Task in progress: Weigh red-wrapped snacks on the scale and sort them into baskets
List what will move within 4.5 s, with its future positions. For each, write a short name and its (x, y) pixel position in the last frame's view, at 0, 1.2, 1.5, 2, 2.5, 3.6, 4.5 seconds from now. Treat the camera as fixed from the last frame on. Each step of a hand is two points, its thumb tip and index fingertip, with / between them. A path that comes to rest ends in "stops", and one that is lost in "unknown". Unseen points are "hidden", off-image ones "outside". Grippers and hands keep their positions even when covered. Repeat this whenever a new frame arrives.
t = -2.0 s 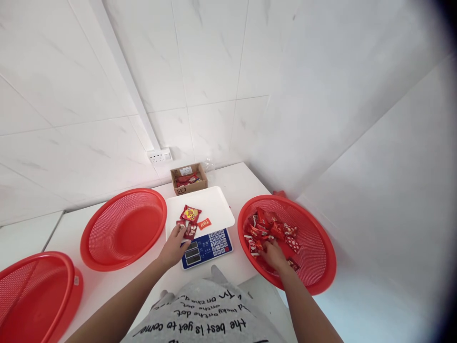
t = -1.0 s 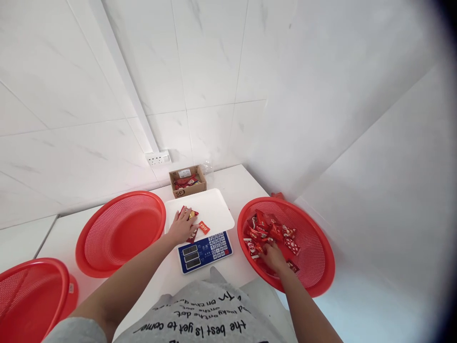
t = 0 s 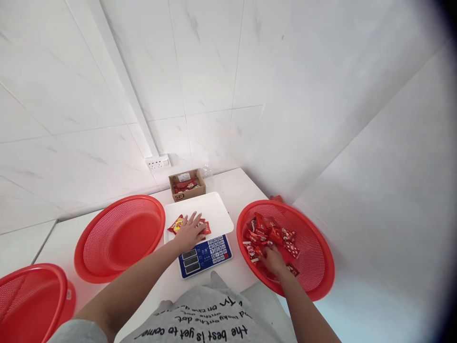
red and yellow snack packet: (177, 226) hidden hidden (198, 232) stops
small orange-red snack packet: (206, 228) (213, 221) (200, 213) (192, 214) stops
dark red snack packet: hidden (187, 220) (187, 221) (185, 222) (184, 223) (187, 225) (122, 245)
left hand: (204, 234)/(207, 226) (215, 240)/(218, 225) (206, 225)/(205, 216) (201, 239)/(197, 222) (170, 231)/(164, 220) (187, 227)/(191, 219) (198, 237)/(197, 221)

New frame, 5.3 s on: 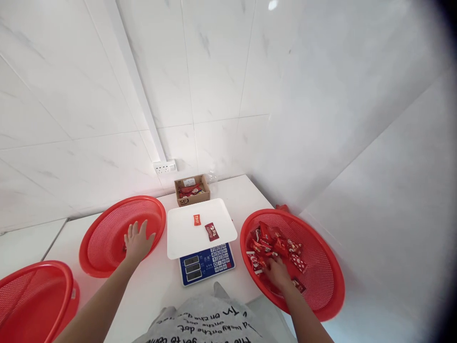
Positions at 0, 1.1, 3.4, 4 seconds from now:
dark red snack packet: (211, 231) (170, 225) (136, 235) (136, 235)
left hand: (154, 231)/(147, 220) (171, 228)/(169, 221) (181, 262)/(181, 247) (185, 266)/(183, 250)
right hand: (266, 267)/(266, 264) (266, 267)/(266, 265) (252, 261)/(252, 258) (263, 266)/(263, 264)

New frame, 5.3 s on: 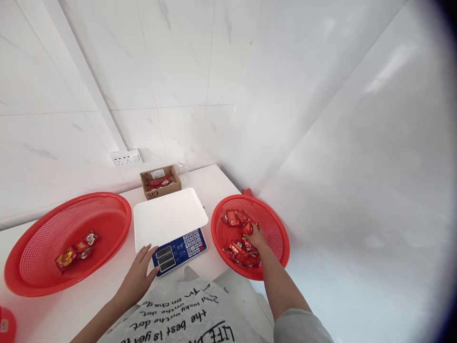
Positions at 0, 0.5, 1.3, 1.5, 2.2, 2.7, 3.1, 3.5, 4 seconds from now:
large red snack packet: hidden (251, 232) (242, 234) (242, 228) (200, 248) (195, 250) (203, 249) (198, 258) (186, 263)
red and white snack packet: hidden hidden hidden hidden hidden (184, 248) (174, 233) (164, 223) (164, 223)
left hand: (157, 263)/(157, 248) (162, 260)/(165, 246) (160, 266)/(163, 250) (158, 270)/(161, 254) (190, 258)/(194, 245) (186, 253)/(192, 243) (172, 228)/(175, 231) (184, 245)/(183, 239) (190, 268)/(193, 250)
right hand: (244, 234)/(250, 224) (247, 233)/(247, 230) (239, 239)/(242, 232) (238, 231)/(241, 226) (193, 254)/(194, 246) (188, 254)/(188, 244) (196, 251)/(198, 247) (190, 265)/(192, 256) (181, 281)/(182, 255)

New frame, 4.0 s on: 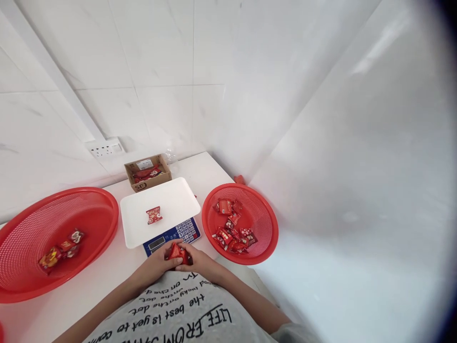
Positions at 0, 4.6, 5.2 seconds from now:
large red snack packet: (179, 253) (141, 231) (137, 232)
red polka-dot snack packet: hidden (187, 212) (177, 210)
left hand: (183, 258)/(185, 241) (147, 237)/(139, 224) (144, 244)/(141, 232)
right hand: (175, 272)/(175, 246) (186, 197)/(190, 197) (182, 201)/(187, 202)

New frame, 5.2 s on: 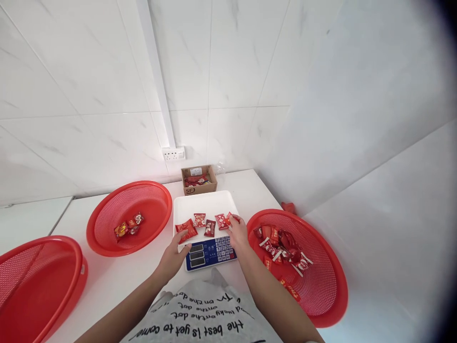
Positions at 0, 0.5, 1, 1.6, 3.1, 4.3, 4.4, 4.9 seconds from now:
left hand: (191, 244)/(188, 231) (189, 248)/(188, 236) (192, 252)/(192, 241) (195, 253)/(197, 244) (215, 272)/(210, 270) (203, 232)/(205, 232) (201, 231)/(203, 233) (205, 235)/(208, 238)

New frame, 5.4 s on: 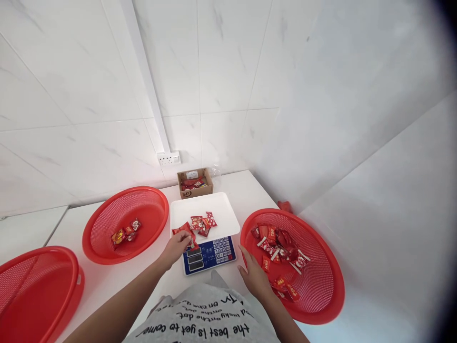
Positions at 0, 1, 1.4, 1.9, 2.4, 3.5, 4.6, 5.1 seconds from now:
large red snack packet: (182, 231) (182, 231) (182, 231) (182, 231) (182, 231) (184, 231) (197, 224) (194, 223)
red and white snack packet: (196, 222) (196, 222) (196, 222) (196, 222) (196, 222) (196, 222) (198, 209) (197, 208)
small red snack packet: (192, 242) (195, 274) (195, 258) (196, 246) (195, 234) hidden (205, 228) (205, 228)
red plastic basket: (33, 296) (33, 296) (33, 296) (33, 296) (33, 296) (33, 296) (33, 296) (134, 215)
left hand: (193, 235)/(191, 241) (209, 259)/(202, 266) (200, 262)/(199, 256) (196, 251)/(201, 244) (193, 237)/(198, 233) (186, 248)/(190, 241) (194, 214)/(191, 203) (147, 225)/(146, 232)
right hand: (242, 265)/(240, 245) (242, 266)/(240, 245) (242, 266)/(240, 245) (241, 265)/(239, 245) (242, 265)/(239, 245) (242, 267)/(237, 259) stops

